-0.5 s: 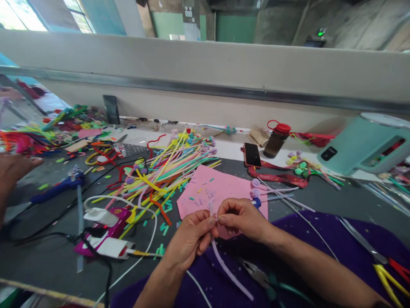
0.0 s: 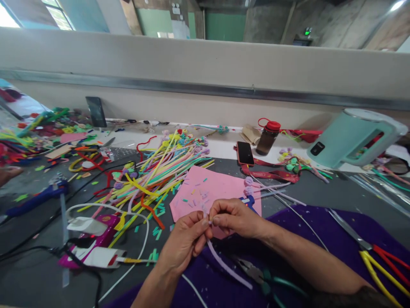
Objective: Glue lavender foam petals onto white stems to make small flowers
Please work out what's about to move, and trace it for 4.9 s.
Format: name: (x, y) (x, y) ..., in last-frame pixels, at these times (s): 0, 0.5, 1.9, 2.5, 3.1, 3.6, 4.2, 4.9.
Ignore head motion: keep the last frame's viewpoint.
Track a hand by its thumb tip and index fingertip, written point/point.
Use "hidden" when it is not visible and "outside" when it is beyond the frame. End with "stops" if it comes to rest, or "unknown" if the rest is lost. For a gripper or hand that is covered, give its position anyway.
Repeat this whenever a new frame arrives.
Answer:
lavender pipe-cleaner flower stem: (219, 260) (217, 268) (208, 269) stops
blue hot glue gun: (248, 200) (242, 206) (260, 217) (260, 220) (260, 221) (259, 222) stops
left hand: (210, 220)/(208, 228) (210, 219)/(207, 230) (207, 232)/(207, 239) stops
right hand: (212, 222)/(213, 224) (255, 197)/(257, 206) (264, 243)/(254, 235) (265, 248)/(257, 236) (263, 248)/(255, 238) (264, 250)/(254, 237) (263, 252)/(255, 244) (262, 247)/(263, 256)

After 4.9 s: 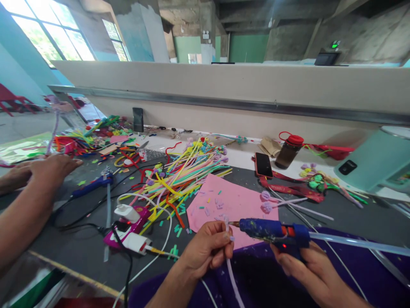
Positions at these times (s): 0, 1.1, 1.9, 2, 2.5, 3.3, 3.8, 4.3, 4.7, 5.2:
lavender pipe-cleaner flower stem: (230, 269) (231, 270) (220, 265) (219, 266) (220, 264) (220, 267) (220, 267) (219, 264) (216, 262) (220, 263)
blue hot glue gun: (277, 234) (251, 220) stops
small lavender petal: hidden hidden (247, 213) (247, 211) (245, 217) (244, 224) (243, 225) hidden hidden hidden
left hand: (230, 234)/(229, 240) (233, 229)/(230, 241) (230, 227)/(235, 237) (231, 228)/(236, 238) (236, 232)/(241, 245) (238, 234)/(243, 247) (238, 234)/(243, 248) (235, 231)/(239, 244) (229, 231)/(232, 242) (234, 233)/(237, 247)
right hand: (282, 258)/(283, 269) (267, 235)/(261, 236) (250, 212)/(249, 215) (251, 210)/(251, 213) (248, 217)/(250, 220) (248, 223)/(249, 228) (248, 224)/(248, 229) (254, 212)/(245, 210) (250, 213)/(246, 216) (250, 220)/(242, 216)

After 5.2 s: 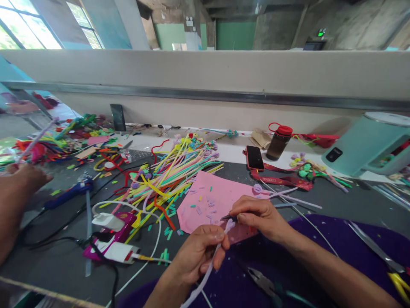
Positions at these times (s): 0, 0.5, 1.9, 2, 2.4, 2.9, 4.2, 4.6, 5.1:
lavender pipe-cleaner flower stem: (210, 268) (210, 269) (198, 277) (199, 275) (204, 272) (208, 272) (207, 271) (209, 279) (210, 280)
blue hot glue gun: (239, 217) (239, 217) (264, 209) (269, 207) (271, 219) (271, 226) (270, 227) (252, 215) (247, 215)
left hand: (224, 234)/(228, 247) (224, 233)/(228, 248) (208, 224)/(213, 227) (209, 224)/(215, 227) (216, 225)/(222, 229) (221, 226)/(226, 232) (217, 222)/(222, 228) (219, 228)/(225, 234) (223, 235)/(230, 244)
right hand: (239, 219)/(231, 216) (239, 221)/(228, 217) (272, 226)/(271, 224) (276, 225)/(276, 230) (276, 243)/(266, 244) (277, 252)/(270, 244) (276, 251)/(270, 250) (258, 226)/(263, 240) (261, 226)/(258, 218)

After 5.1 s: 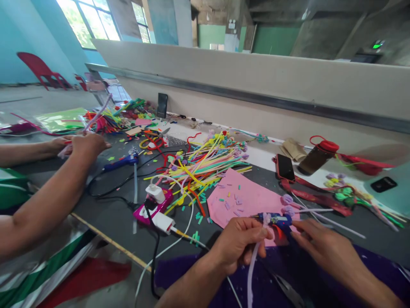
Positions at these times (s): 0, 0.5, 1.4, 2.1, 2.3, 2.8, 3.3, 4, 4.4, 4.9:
lavender pipe-cleaner flower stem: (251, 267) (250, 261) (245, 250) (255, 256) (257, 257) (256, 258) (253, 261) (245, 263) (243, 267) (242, 269)
blue hot glue gun: (277, 220) (281, 218) (291, 213) stops
small lavender petal: hidden hidden (269, 198) (267, 221) (265, 221) (266, 222) (269, 226) (279, 223) (278, 229) (276, 233)
left hand: (267, 230)/(271, 241) (265, 235)/(270, 245) (255, 216)/(259, 223) (266, 221)/(262, 234) (264, 219)/(262, 236) (266, 220)/(262, 234) (265, 224)/(262, 241) (268, 234)/(273, 249) (270, 238)/(273, 254) (270, 239)/(274, 256)
right hand: (294, 234)/(289, 226) (224, 197)/(220, 197) (269, 198)/(270, 202) (271, 219)/(270, 224) (267, 220)/(267, 224) (268, 222)/(270, 229) (277, 232)/(272, 232) (284, 223)/(284, 224) (282, 229)/(284, 231) (282, 232)/(282, 237)

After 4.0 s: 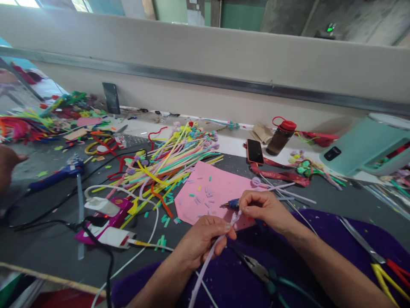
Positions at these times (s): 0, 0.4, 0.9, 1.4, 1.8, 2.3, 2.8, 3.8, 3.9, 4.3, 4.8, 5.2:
lavender pipe-cleaner flower stem: (206, 263) (204, 267) (203, 270) (202, 270) (201, 265) (204, 259) (204, 261) stops
small lavender petal: (239, 213) (239, 219) (237, 223) (237, 224) hidden hidden hidden hidden hidden hidden hidden hidden
left hand: (230, 226)/(235, 240) (232, 229)/(236, 244) (232, 230)/(236, 246) (233, 230)/(237, 245) (230, 227)/(234, 242) (228, 227)/(231, 243) (228, 228)/(232, 243) (220, 218)/(223, 233) stops
right hand: (243, 212)/(244, 213) (243, 217)/(244, 219) (242, 221)/(242, 226) (243, 221)/(242, 228) (248, 207)/(243, 210) (243, 218)/(234, 212) (241, 220)/(234, 216) (242, 217)/(231, 204) (241, 217)/(230, 204) (241, 218)/(229, 208) stops

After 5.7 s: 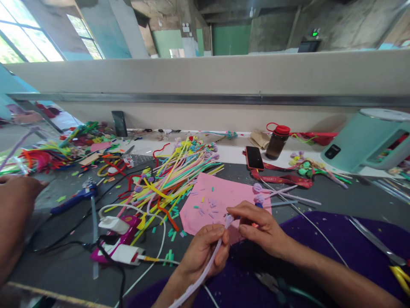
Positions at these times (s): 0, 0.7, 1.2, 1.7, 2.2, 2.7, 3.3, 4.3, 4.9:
lavender pipe-cleaner flower stem: (207, 269) (227, 269) (216, 269) (190, 271) (186, 271) (188, 273) (207, 268) (212, 268) (212, 268)
left hand: (224, 229)/(227, 244) (218, 224)/(222, 230) (220, 225)/(222, 232) (192, 214)/(196, 218) (188, 213)/(192, 218) (193, 216)/(198, 218) (210, 215)/(214, 220) (217, 218)/(217, 233) (216, 217)/(216, 232)
right hand: (241, 230)/(228, 213) (239, 222)/(231, 210) (233, 237)/(227, 241) (240, 224)/(234, 225) (232, 228)/(228, 229) (215, 225)/(213, 225) (222, 219)/(220, 216) (221, 220)/(222, 223) (223, 220)/(221, 218)

